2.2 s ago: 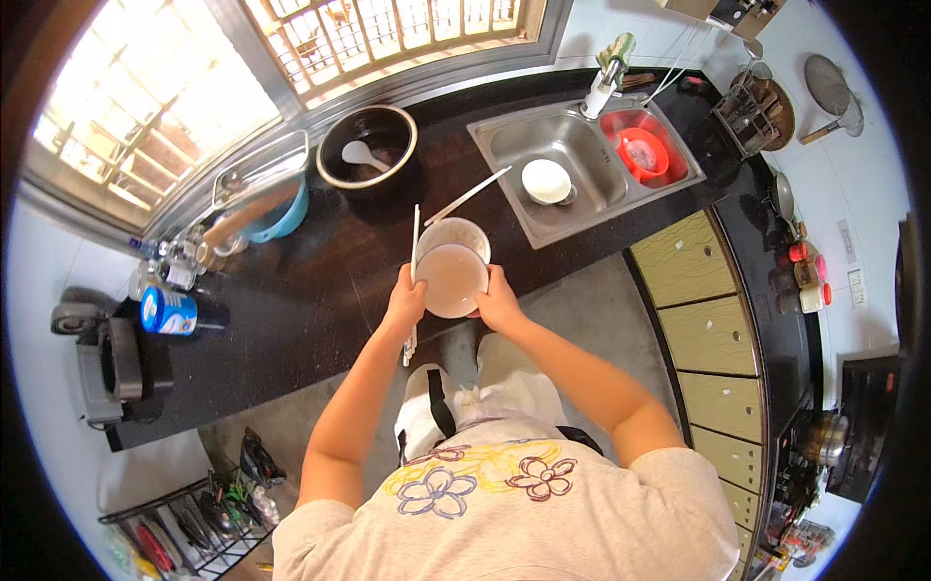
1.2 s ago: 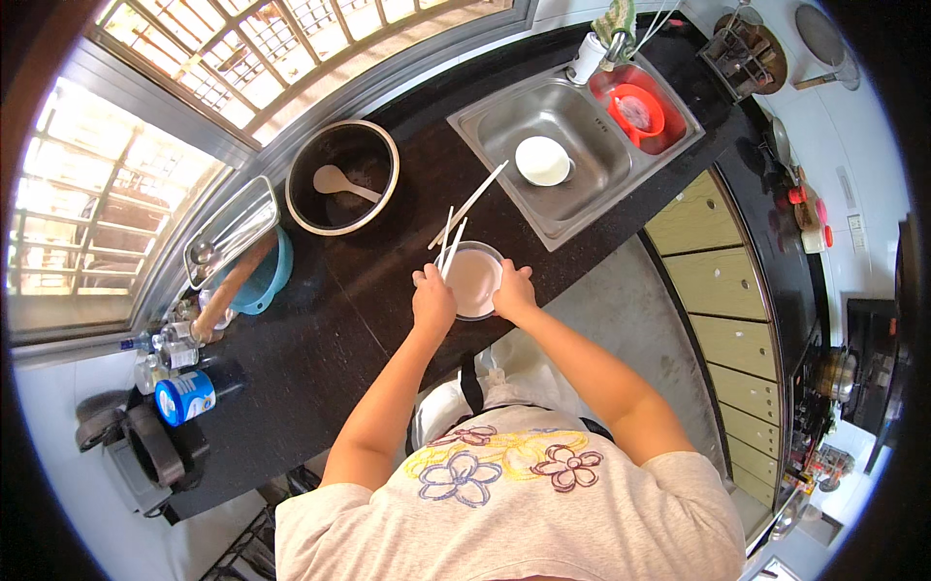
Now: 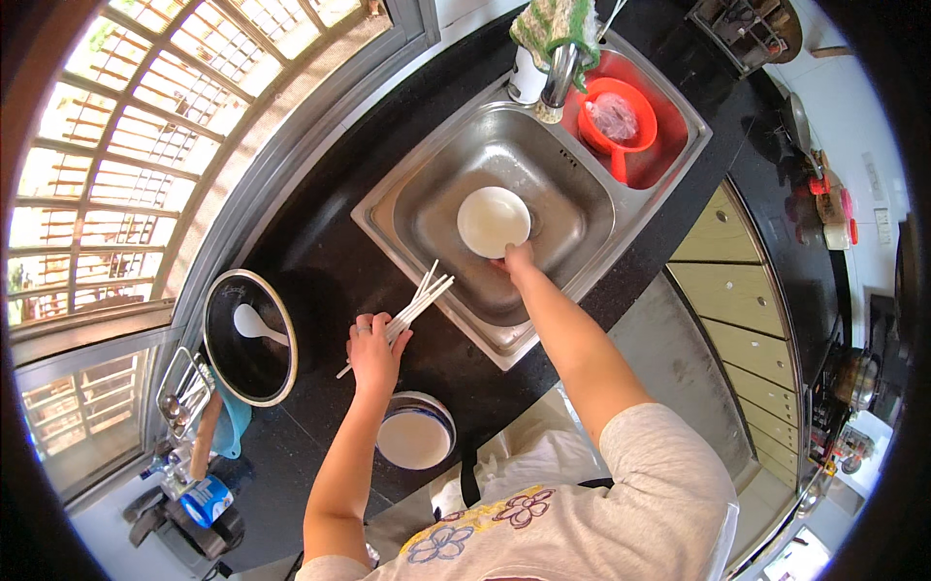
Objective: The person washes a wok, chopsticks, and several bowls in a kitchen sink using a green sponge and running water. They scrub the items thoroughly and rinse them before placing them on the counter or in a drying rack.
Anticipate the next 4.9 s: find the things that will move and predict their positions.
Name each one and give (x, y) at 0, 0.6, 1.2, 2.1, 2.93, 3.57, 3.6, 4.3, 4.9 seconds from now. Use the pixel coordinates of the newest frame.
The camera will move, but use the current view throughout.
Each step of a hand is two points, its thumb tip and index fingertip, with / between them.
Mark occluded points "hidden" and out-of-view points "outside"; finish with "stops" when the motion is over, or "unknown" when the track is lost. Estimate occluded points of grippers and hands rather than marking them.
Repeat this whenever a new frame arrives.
large white bowl: (493, 222) (491, 218) (396, 224) (347, 261) (332, 264) stops
round metal drain strainer: hidden (526, 221) (501, 226) (474, 150) (458, 90) stops
metal spatula with wooden handle: hidden hidden hidden hidden hidden (836, 438) (836, 438) (836, 438) (834, 457)
left hand: (405, 334)/(387, 319) (460, 280)/(436, 250) (376, 258)/(355, 230) (338, 290)/(349, 287) (486, 347)/(469, 316) (734, 482)/(735, 470) (742, 483)/(745, 468) (822, 437)/(818, 432) (815, 454)/(816, 451)
right hand: (504, 244)/(504, 237) (495, 250)/(478, 249) (505, 210)/(510, 209) (468, 132)/(479, 133) (609, 373)/(606, 368) (706, 528)/(707, 530) (717, 525)/(719, 526) (817, 467)/(825, 466) (819, 472)/(827, 461)

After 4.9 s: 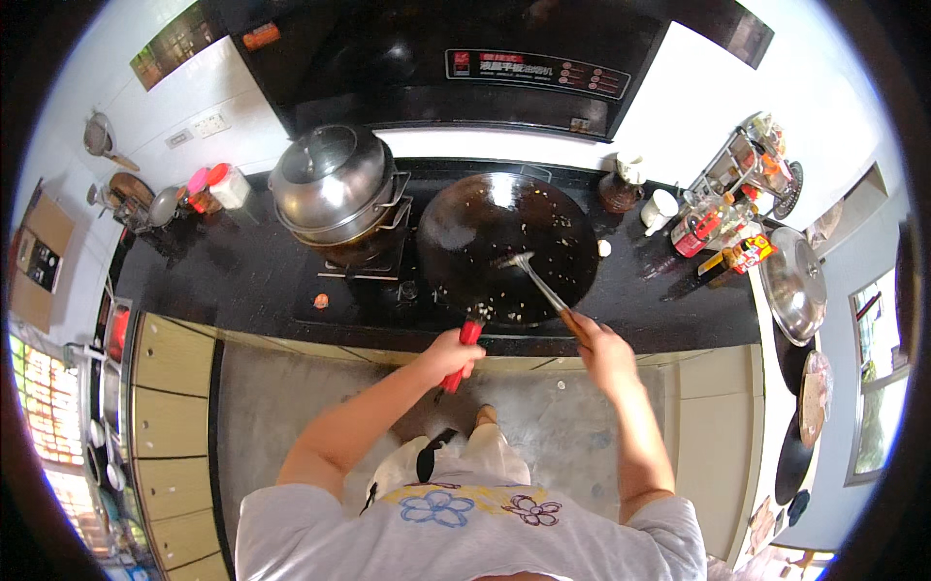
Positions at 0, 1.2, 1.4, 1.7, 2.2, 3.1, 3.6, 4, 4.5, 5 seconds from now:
single white chopstick: hidden hidden hidden hidden (91, 440) (91, 440) (91, 440) (97, 441) (102, 448) (116, 454)
black wok with red handle: (506, 250) (105, 459) (93, 446) (86, 416) (91, 401) (104, 401) (106, 403) stops
metal spatula with wooden handle: (553, 298) (133, 439) (117, 429) (103, 404) (104, 394) (113, 397) (115, 399) (115, 399) (115, 400) (116, 409)
left hand: (484, 352)/(474, 349) (177, 487)/(177, 490) (155, 475)/(156, 479) (130, 443)/(131, 445) (126, 427)/(126, 430) (133, 437)/(135, 437) (127, 433)/(133, 439) (125, 436)/(128, 440) (120, 457)/(122, 455) (126, 459)/(127, 461)
right hand: (589, 350)/(581, 313) (153, 429)/(142, 425) (133, 418)/(125, 415) (114, 397)/(109, 394) (112, 385)/(109, 384) (125, 398)/(120, 393) (127, 398)/(122, 394) (127, 398)/(122, 393) (126, 399)/(122, 393) (129, 417)/(124, 407)

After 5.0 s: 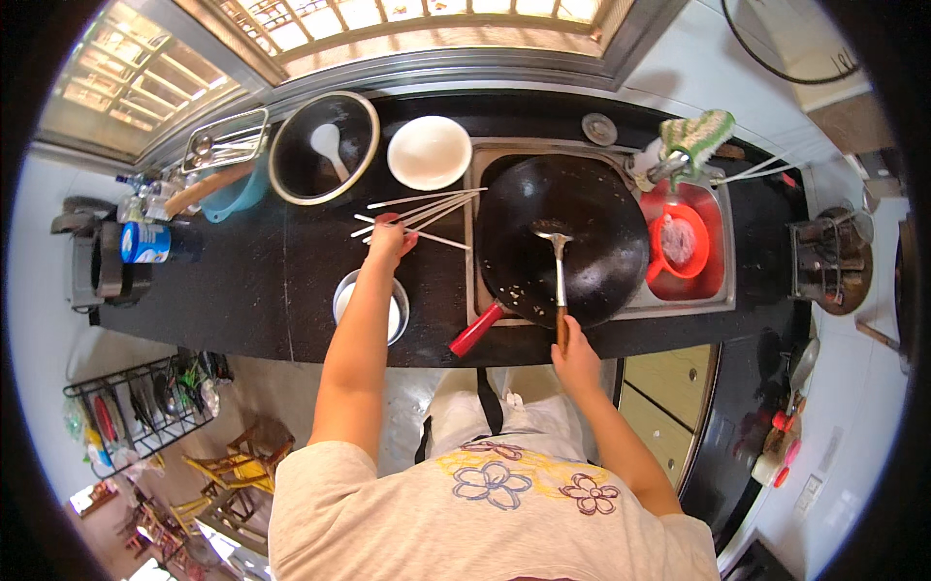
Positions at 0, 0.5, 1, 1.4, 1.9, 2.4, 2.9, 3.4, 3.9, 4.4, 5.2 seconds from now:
bunch of white chopsticks: (422, 212) (422, 212) (422, 212) (422, 212) (422, 212) (422, 212) (422, 212) (420, 217) (422, 224) (492, 205) (534, 242)
metal spatula with wooden handle: (560, 290) (549, 292) (549, 292) (549, 292) (549, 292) (549, 292) (549, 292) (549, 292) (549, 292) (549, 292) (598, 282)
curved chrome faucet: (675, 161) (675, 161) (632, 158) (650, 158) (675, 165) stops
left hand: (402, 221)/(397, 216) (490, 331)/(476, 306) (472, 329)/(464, 313) (474, 319)/(469, 303) (473, 319)/(467, 304) (476, 319)/(470, 305) (479, 312)/(465, 289) (413, 226)/(419, 198) (424, 225)/(424, 219) (483, 217)/(480, 209) (544, 250)/(528, 241)
right hand: (557, 346)/(570, 316) (574, 312)/(580, 293) (608, 183)/(610, 178) (611, 174)/(610, 173) (663, 159)/(661, 163) (662, 164)/(660, 164) (649, 183)/(642, 185) (576, 205)/(570, 205) (474, 200)/(474, 200) (545, 261)/(558, 259) (591, 248)/(580, 261)

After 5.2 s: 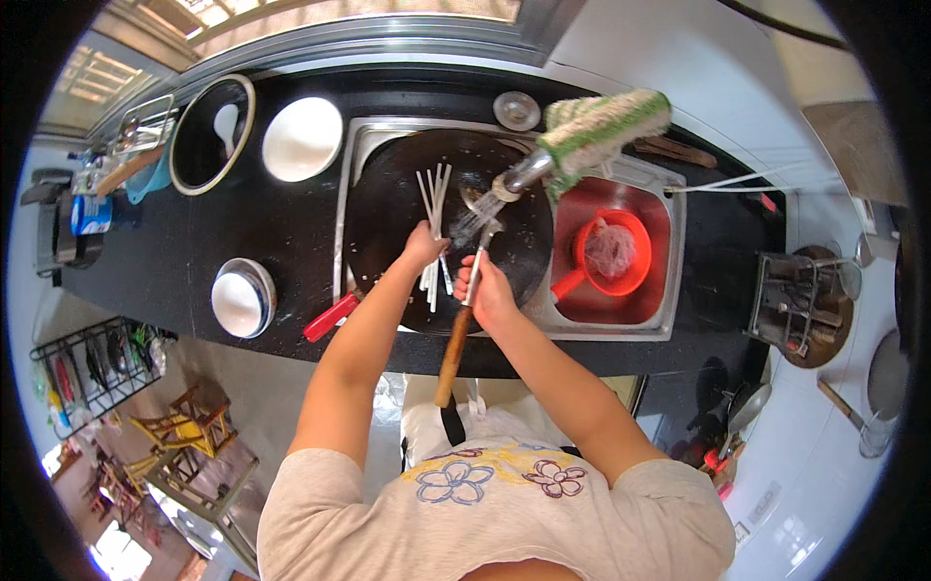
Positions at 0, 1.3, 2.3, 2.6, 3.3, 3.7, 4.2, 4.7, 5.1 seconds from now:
bunch of white chopsticks: (435, 232) (448, 215) stops
metal spatula with wooden handle: (470, 295) (452, 303) (423, 306) (423, 306) (428, 280) (424, 276) (424, 290) (415, 289) (409, 289)
green and white striped sponge cloth: (604, 131) (604, 131) (671, 286) (486, 227) (495, 202) (471, 202) (485, 196) (486, 209) (494, 203)
left hand: (446, 241)/(432, 229) (461, 295)/(458, 294) (441, 292)/(434, 282) (444, 299)/(436, 286) (440, 285)/(430, 274) (436, 275)/(427, 272) (437, 293)/(428, 285) (429, 288)/(419, 289) (464, 236)/(458, 242)
right hand: (483, 250)/(467, 264) (600, 153)/(597, 166) (714, 251)/(707, 228) (477, 219)/(487, 208) (486, 160)/(486, 172) (460, 188)/(462, 171) (467, 181)/(488, 188) (472, 201)/(467, 195) (482, 179)/(483, 180)

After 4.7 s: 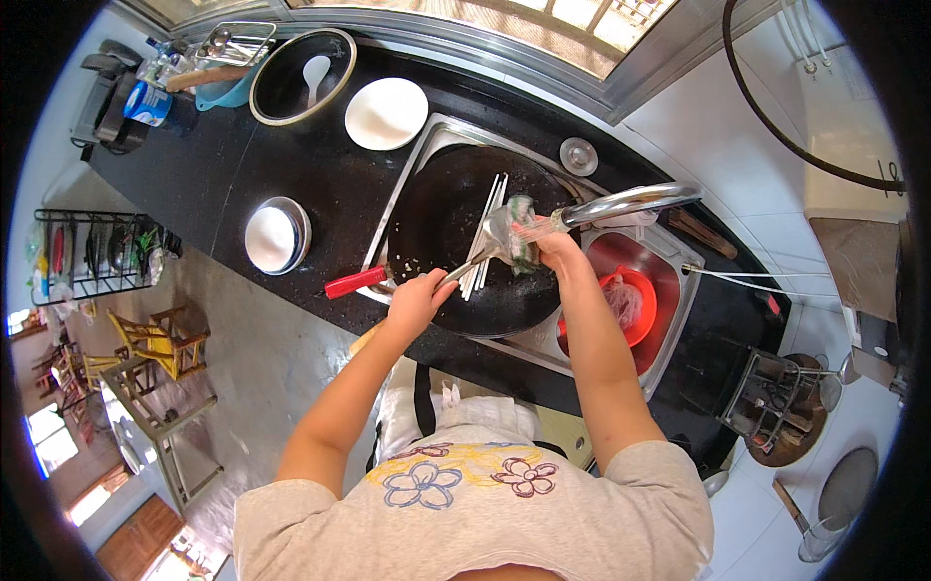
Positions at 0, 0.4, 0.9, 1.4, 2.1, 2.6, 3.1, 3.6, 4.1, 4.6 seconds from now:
metal spatula with wooden handle: (444, 282) (440, 278) (445, 287) (450, 261) (452, 257) (440, 274) (456, 253) (480, 291) (468, 301) (475, 292)
green and white striped sponge cloth: (524, 232) (533, 229) (517, 224) (512, 218) (535, 200) (512, 199) (552, 215) (509, 199) (554, 190) (496, 206)
left hand: (453, 286)/(442, 284) (500, 249)/(491, 253) (503, 259)/(492, 263) (483, 239)/(480, 249) (479, 244)/(475, 255) (506, 241)/(495, 248) (476, 242)/(465, 243) (504, 244)/(502, 263) (488, 259)/(486, 279) (490, 252)/(489, 268)
right hand: (513, 222)/(509, 215) (529, 205)/(528, 206) (512, 198)/(520, 206) (506, 221)/(505, 207) (546, 191)/(535, 189) (505, 190)/(520, 199) (550, 191)/(547, 189) (503, 203)/(525, 184) (551, 176)/(557, 185) (500, 222)/(498, 202)

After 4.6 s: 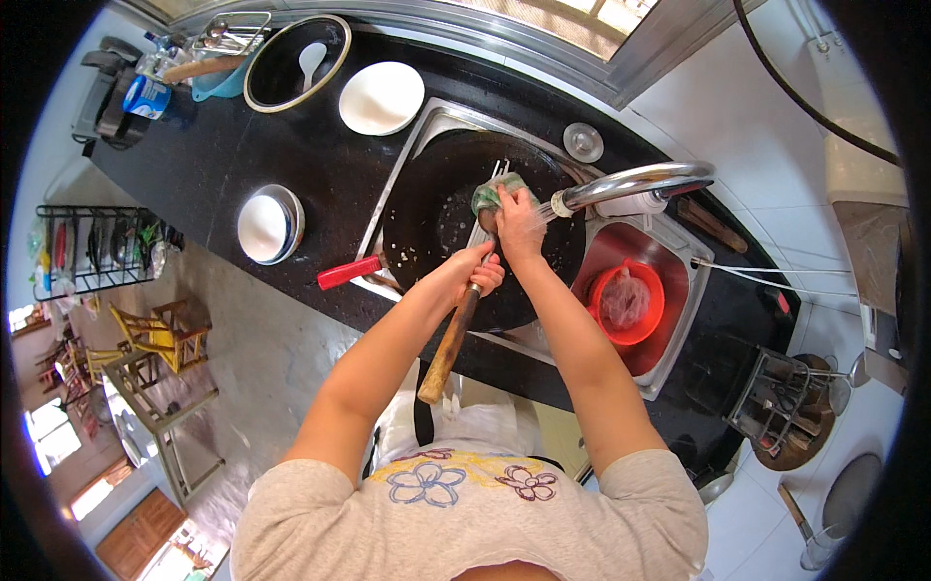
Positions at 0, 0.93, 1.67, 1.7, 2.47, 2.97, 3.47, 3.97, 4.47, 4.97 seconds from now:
metal spatula with wooden handle: (474, 283) (464, 272) (500, 268) (500, 268) (492, 291) (465, 267) (461, 283) (440, 267) (429, 269) (424, 271)
green and white striped sponge cloth: (498, 195) (554, 215) (524, 213) (524, 213) (508, 223) (542, 204) (539, 212) (553, 229) (553, 214) (528, 222)
left hand: (491, 242)/(490, 258) (484, 222)/(479, 244) (517, 251)/(518, 263) (516, 253)/(516, 268) (495, 251)/(502, 285) (478, 254)/(468, 285) (484, 279)/(464, 291) (446, 275)/(433, 268) (454, 265)/(449, 247) (520, 208)/(533, 216)
right hand: (502, 210)/(500, 190) (544, 220)/(542, 217) (536, 196)/(538, 195) (538, 194)/(540, 194) (510, 210)/(535, 201) (534, 203)/(552, 191) (543, 189)/(546, 191) (555, 204)/(548, 206) (555, 214)/(565, 197) (535, 226)/(545, 213)

